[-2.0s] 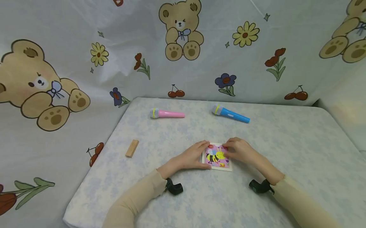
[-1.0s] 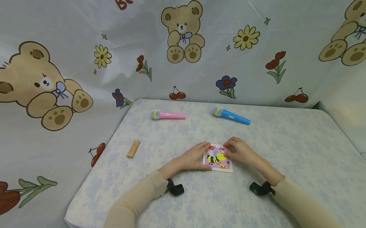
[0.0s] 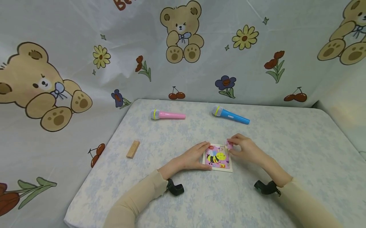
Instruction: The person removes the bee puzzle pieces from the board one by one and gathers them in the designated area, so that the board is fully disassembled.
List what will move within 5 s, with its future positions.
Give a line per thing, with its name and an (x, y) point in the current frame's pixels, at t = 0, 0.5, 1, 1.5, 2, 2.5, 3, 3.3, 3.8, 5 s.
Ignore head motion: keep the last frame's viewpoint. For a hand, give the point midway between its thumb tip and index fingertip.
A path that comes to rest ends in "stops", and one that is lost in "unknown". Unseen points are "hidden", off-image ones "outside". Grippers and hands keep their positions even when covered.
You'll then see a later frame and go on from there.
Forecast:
pink corner puzzle piece: (230, 146) (270, 144) (274, 147) stops
yellow and pink bee face puzzle piece: (224, 157) (224, 157) (224, 157) (224, 157) (224, 157) (224, 157) (224, 157) (224, 156) (224, 156) (270, 157)
right hand: (232, 146) (272, 145) (277, 148) (276, 148) (242, 146) (228, 157) (227, 159) (227, 158) (227, 158) (275, 158)

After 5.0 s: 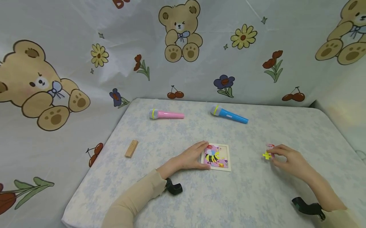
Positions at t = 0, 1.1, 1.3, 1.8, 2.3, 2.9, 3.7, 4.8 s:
yellow and pink bee face puzzle piece: (268, 156) (275, 160) stops
pink puzzle piece with orange honey pot: (223, 164) (223, 164) (223, 164) (223, 164) (223, 164) (222, 163) (222, 164) (275, 172)
right hand: (273, 157) (264, 148) (244, 153) (228, 163) (227, 164) (227, 164) (227, 164) (279, 173)

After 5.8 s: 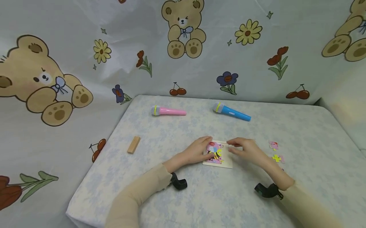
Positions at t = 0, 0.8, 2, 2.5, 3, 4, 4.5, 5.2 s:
pink edge puzzle piece with bee antenna: (218, 146) (218, 145) (254, 133) (258, 139) stops
right hand: (232, 147) (223, 147) (258, 134) (263, 141) (242, 138) (221, 153) (221, 151) (225, 148)

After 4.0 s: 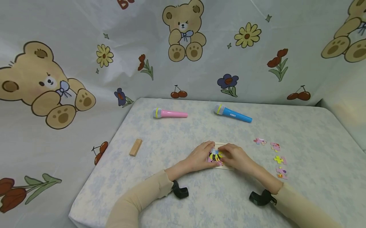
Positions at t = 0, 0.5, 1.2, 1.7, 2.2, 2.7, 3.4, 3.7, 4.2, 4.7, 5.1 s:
puzzle piece with bee stripes and blue wing: (218, 155) (218, 155) (222, 150) (257, 152) (262, 155) stops
pink puzzle piece with striped bee belly: (220, 163) (220, 163) (220, 163) (220, 163) (220, 163) (220, 163) (220, 163) (219, 160) (219, 160) (255, 166) (261, 171)
right hand: (222, 154) (222, 153) (226, 149) (260, 151) (265, 155) (234, 157) (224, 163) (223, 161) (222, 161) (260, 168) (265, 171)

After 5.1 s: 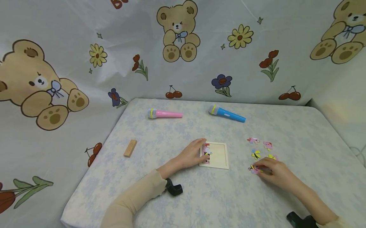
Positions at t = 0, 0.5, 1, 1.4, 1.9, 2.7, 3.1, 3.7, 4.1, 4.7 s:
pink corner puzzle piece with red spot: (206, 146) (206, 146) (206, 146) (206, 146) (206, 146) (223, 133) (239, 135) stops
right hand: (258, 169) (218, 148) (211, 147) (211, 149) (210, 148) (228, 134) (245, 136) (241, 132) (222, 147) (212, 153)

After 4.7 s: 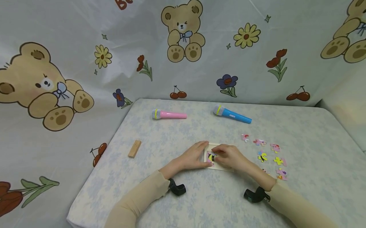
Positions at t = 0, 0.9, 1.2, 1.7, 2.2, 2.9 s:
puzzle piece with bee tail and wing: (211, 156) (211, 154) (228, 146) (247, 150) stops
right hand: (216, 155) (214, 154) (231, 146) (250, 151) (233, 150) (213, 160)

